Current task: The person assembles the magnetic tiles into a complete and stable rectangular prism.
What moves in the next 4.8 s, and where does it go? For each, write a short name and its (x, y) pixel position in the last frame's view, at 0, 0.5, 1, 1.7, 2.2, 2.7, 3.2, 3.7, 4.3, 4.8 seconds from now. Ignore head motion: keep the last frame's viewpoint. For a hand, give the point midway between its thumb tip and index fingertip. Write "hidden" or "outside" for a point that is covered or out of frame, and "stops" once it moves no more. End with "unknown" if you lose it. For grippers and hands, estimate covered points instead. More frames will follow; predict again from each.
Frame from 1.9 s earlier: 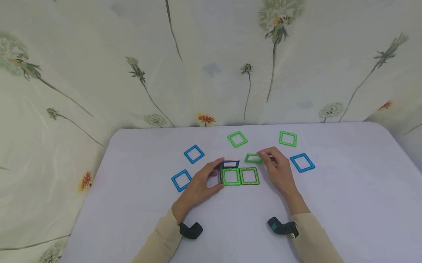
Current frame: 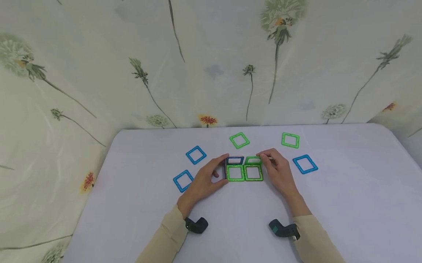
right hand: (266, 155) (265, 155) (266, 156) (266, 156) (266, 156) (271, 153) (290, 148) (312, 147) (304, 154) (303, 158)

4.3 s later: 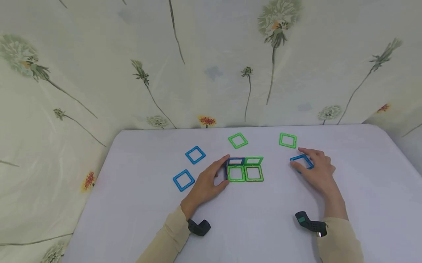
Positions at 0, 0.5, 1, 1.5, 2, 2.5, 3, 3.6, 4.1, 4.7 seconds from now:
blue square magnetic tile: (302, 162) (303, 162) (306, 159) (300, 160) (297, 159) (289, 161) (281, 162) (279, 165) (277, 167) (272, 168)
right hand: (301, 154) (300, 157) (304, 154) (303, 152) (300, 152) (295, 155) (289, 157) (287, 161) (285, 163) (280, 170)

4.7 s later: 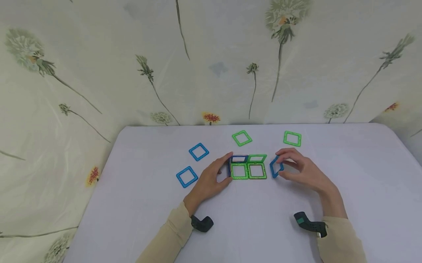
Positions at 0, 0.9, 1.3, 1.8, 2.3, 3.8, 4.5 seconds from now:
blue square magnetic tile: (276, 167) (271, 168) stops
right hand: (284, 168) (279, 170) (278, 168) (275, 166) (274, 163) (269, 150) (258, 146)

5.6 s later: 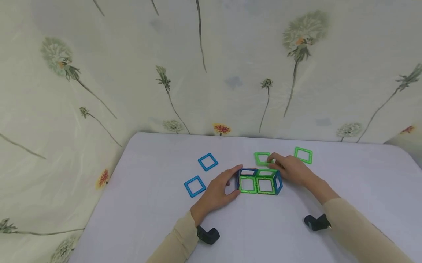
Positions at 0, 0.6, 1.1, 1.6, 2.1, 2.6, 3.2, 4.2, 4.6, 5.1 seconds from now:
green square magnetic tile: (263, 159) (270, 154) (278, 153) (280, 151) (277, 152) (279, 154) (274, 164) (265, 177) (259, 181) (253, 184)
right hand: (274, 163) (283, 153) (292, 153) (294, 152) (293, 152) (295, 155) (290, 165) (280, 178) (275, 180) (271, 183)

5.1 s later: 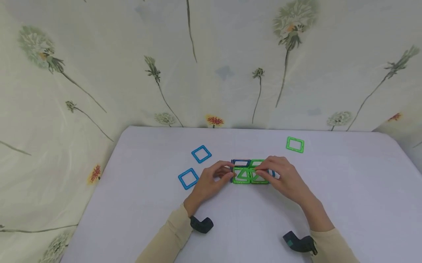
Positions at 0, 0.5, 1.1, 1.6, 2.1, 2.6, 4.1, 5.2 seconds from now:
green square magnetic tile: (246, 175) (243, 177) (242, 179) stops
right hand: (264, 173) (260, 175) (258, 177) (256, 179) (255, 179) (255, 179) (254, 177) (255, 175)

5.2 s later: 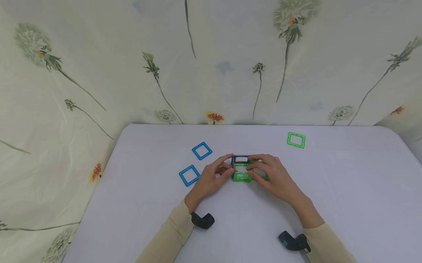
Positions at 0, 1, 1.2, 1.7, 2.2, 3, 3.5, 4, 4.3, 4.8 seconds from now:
right hand: (256, 172) (255, 172) (255, 173) (255, 173) (261, 166) (290, 146) (296, 146) (295, 151) stops

